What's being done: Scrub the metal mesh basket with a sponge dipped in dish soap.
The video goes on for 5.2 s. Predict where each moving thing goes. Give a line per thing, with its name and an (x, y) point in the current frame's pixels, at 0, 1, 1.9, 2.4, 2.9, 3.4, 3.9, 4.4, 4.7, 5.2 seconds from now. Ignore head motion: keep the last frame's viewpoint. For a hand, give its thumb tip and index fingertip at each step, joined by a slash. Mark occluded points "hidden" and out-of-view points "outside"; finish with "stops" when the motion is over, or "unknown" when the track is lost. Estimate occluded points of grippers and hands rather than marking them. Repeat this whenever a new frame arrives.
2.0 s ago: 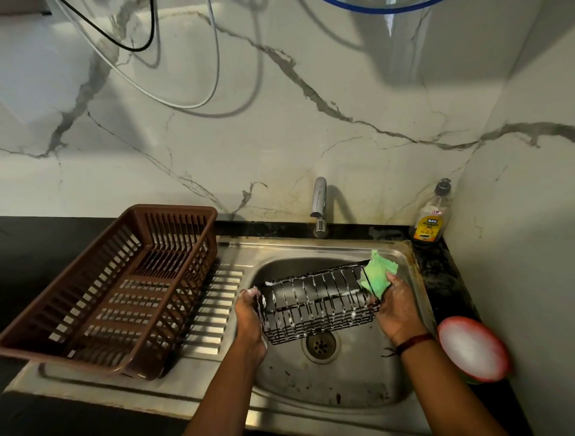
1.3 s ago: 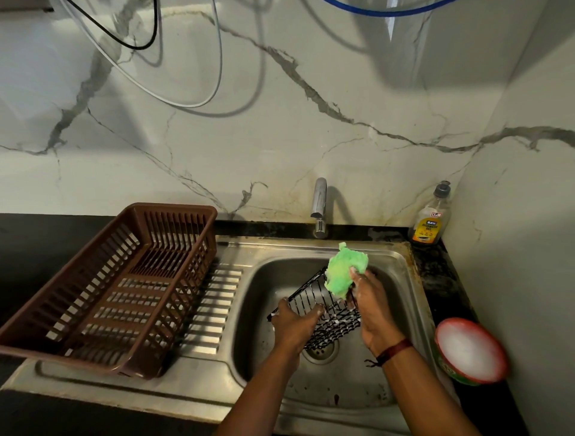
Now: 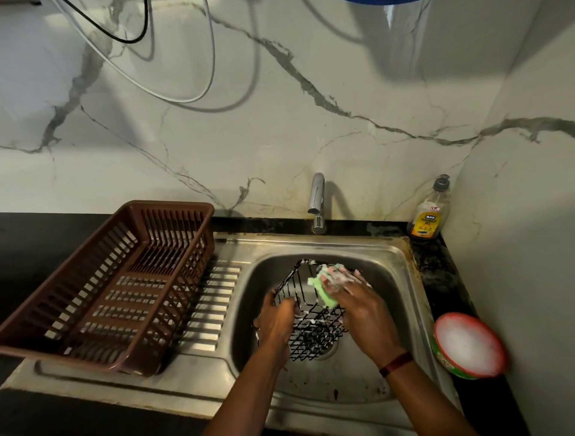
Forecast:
black wire mesh basket: (310, 310) (328, 300) (310, 295) (309, 292) (300, 285) (292, 287) (285, 288) (285, 287) (287, 290) (307, 296)
green sponge: (325, 286) (301, 285) (319, 293) (311, 317) (319, 322) (344, 296) (336, 335) (344, 293) (360, 305) (376, 310)
left hand: (297, 301)/(279, 286) (302, 280)/(321, 308) (291, 281)/(298, 302) (290, 278)/(305, 303) (280, 284)/(290, 297) (277, 288)/(287, 297) (269, 291)/(278, 299) (273, 293)/(281, 299) (273, 296)/(281, 303) (303, 291)/(308, 305)
right hand: (360, 307)/(326, 274) (315, 305)/(298, 283) (342, 313)/(324, 281) (333, 332)/(309, 308) (343, 341)/(319, 317) (366, 325)/(352, 290) (358, 358)/(343, 328) (355, 319)/(346, 294) (365, 318)/(363, 300) (380, 312)/(382, 298)

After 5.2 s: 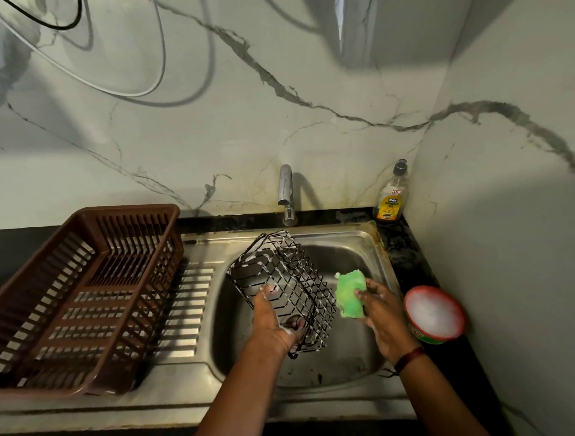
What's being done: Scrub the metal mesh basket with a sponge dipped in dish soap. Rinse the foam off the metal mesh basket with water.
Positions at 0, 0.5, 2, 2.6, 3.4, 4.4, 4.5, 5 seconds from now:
black wire mesh basket: (284, 288) (311, 283) (298, 288) (270, 277) (259, 279) (258, 283) stops
green sponge: (350, 293) (378, 281) (430, 293) stops
left hand: (280, 283)/(286, 296) (314, 273)/(288, 291) (302, 287)/(289, 301) (268, 275)/(272, 284) (261, 289)/(254, 298) (260, 276)/(251, 299) (260, 275)/(251, 300) (261, 286)/(251, 304)
right hand: (355, 294)/(355, 281) (400, 287)/(396, 277) (344, 269)/(348, 250) (308, 232)/(298, 213) (273, 230)/(270, 223) (276, 231)/(273, 239) (277, 232)/(273, 235) (289, 241)/(289, 232)

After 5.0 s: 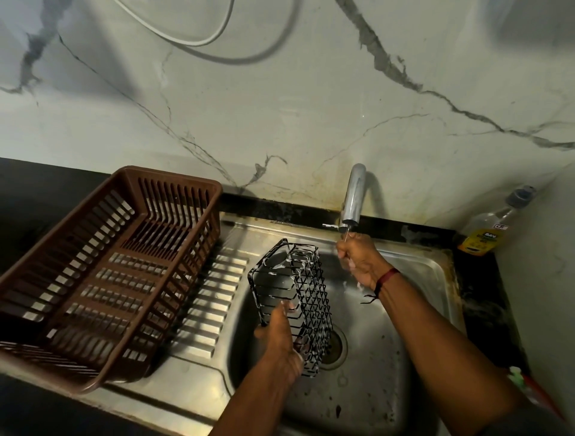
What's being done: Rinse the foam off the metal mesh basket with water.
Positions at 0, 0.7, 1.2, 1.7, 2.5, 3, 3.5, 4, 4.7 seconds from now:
black wire mesh basket: (294, 303) (293, 306) (300, 309) (306, 304) (325, 303) (328, 303) (327, 300) stops
left hand: (297, 306)/(281, 318) (297, 306)/(280, 320) (306, 307)/(283, 321) (308, 297)/(273, 306) (332, 280)/(291, 275) (338, 286)/(295, 277) (329, 281)/(291, 275) (319, 276)/(278, 277) (321, 279)/(283, 278)
right hand: (340, 257)/(344, 248) (337, 226)/(328, 249) (336, 219)/(307, 224) (313, 230)/(313, 244) (335, 246)/(320, 237) (347, 235)/(332, 249) (356, 235)/(341, 248) (332, 242)/(333, 242) (324, 233)/(324, 239)

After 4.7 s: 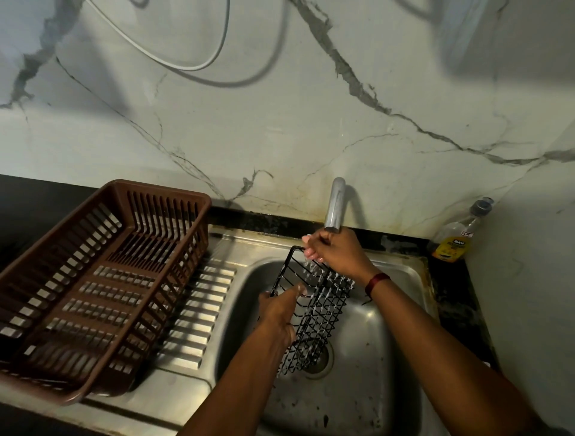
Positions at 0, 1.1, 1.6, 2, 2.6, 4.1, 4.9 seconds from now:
black wire mesh basket: (310, 304) (301, 307) (308, 308) (311, 295) (309, 293) (308, 291) (301, 294)
left hand: (307, 286)/(270, 287) (302, 293)/(267, 291) (306, 297)/(282, 288) (280, 294)/(292, 307) (297, 275)/(266, 258) (299, 260)/(266, 245) (299, 261)/(258, 253)
right hand: (309, 241)/(309, 247) (330, 258)/(327, 250) (302, 253)/(304, 261) (338, 240)/(329, 256) (326, 244)/(326, 256) (316, 247)/(311, 259) (325, 261)/(319, 268)

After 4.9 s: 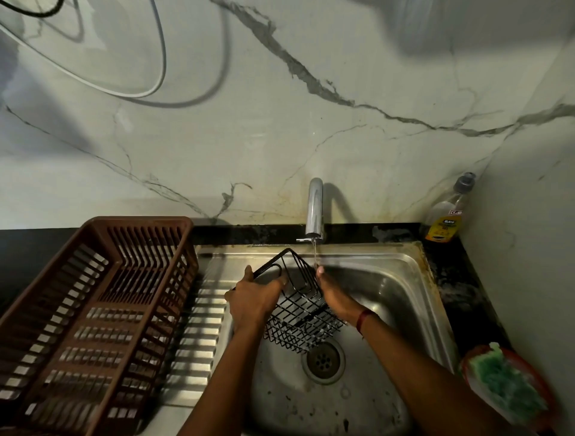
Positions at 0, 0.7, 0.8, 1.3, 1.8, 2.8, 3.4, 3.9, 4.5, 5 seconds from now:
black wire mesh basket: (296, 303) (290, 298) (286, 296) (286, 296) (286, 296) (317, 302) (321, 298) (316, 290) (315, 302) (310, 305)
left hand: (287, 272)/(247, 268) (271, 280)/(236, 267) (281, 273)/(241, 259) (276, 275)/(240, 255) (259, 287)/(235, 266) (263, 288)/(258, 272) (308, 273)/(283, 274) (297, 274)/(277, 269) (291, 265)/(290, 273) (297, 277)/(289, 278)
right hand: (316, 266)/(313, 272) (317, 265)/(312, 270) (306, 257)/(299, 262) (307, 250)/(300, 256) (320, 254)/(311, 262) (323, 248)/(343, 257) (300, 232)/(299, 247) (291, 238)/(291, 255) (292, 268)/(286, 250) (320, 272)/(311, 269)

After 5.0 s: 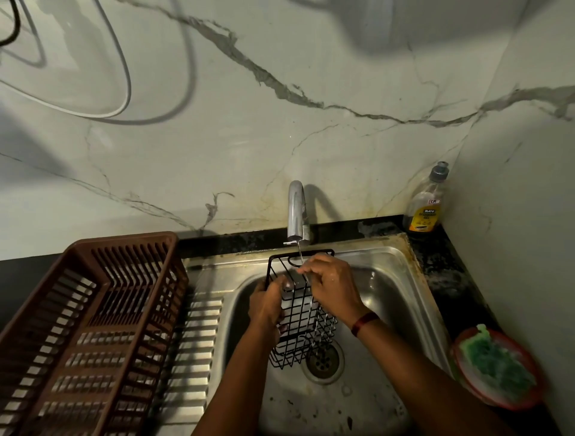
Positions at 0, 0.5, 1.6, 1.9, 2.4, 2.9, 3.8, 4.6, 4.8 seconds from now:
black wire mesh basket: (301, 307) (298, 309) (290, 306) (283, 306) (282, 299) (284, 303) (292, 303) (289, 309) (288, 308)
left hand: (286, 280)/(279, 282) (274, 278)/(278, 285) (258, 311)/(264, 307) (229, 298)/(244, 297) (286, 287)/(245, 277) (258, 286)/(226, 271) (269, 282)/(233, 270) (261, 292)/(222, 288) (267, 292)/(223, 290)
right hand: (308, 274)/(299, 271) (274, 265)/(277, 249) (314, 249)/(302, 255) (301, 262)/(301, 268) (282, 239)/(284, 263) (303, 262)/(295, 273) (276, 240)/(269, 254) (287, 246)/(281, 244) (295, 243)/(286, 258)

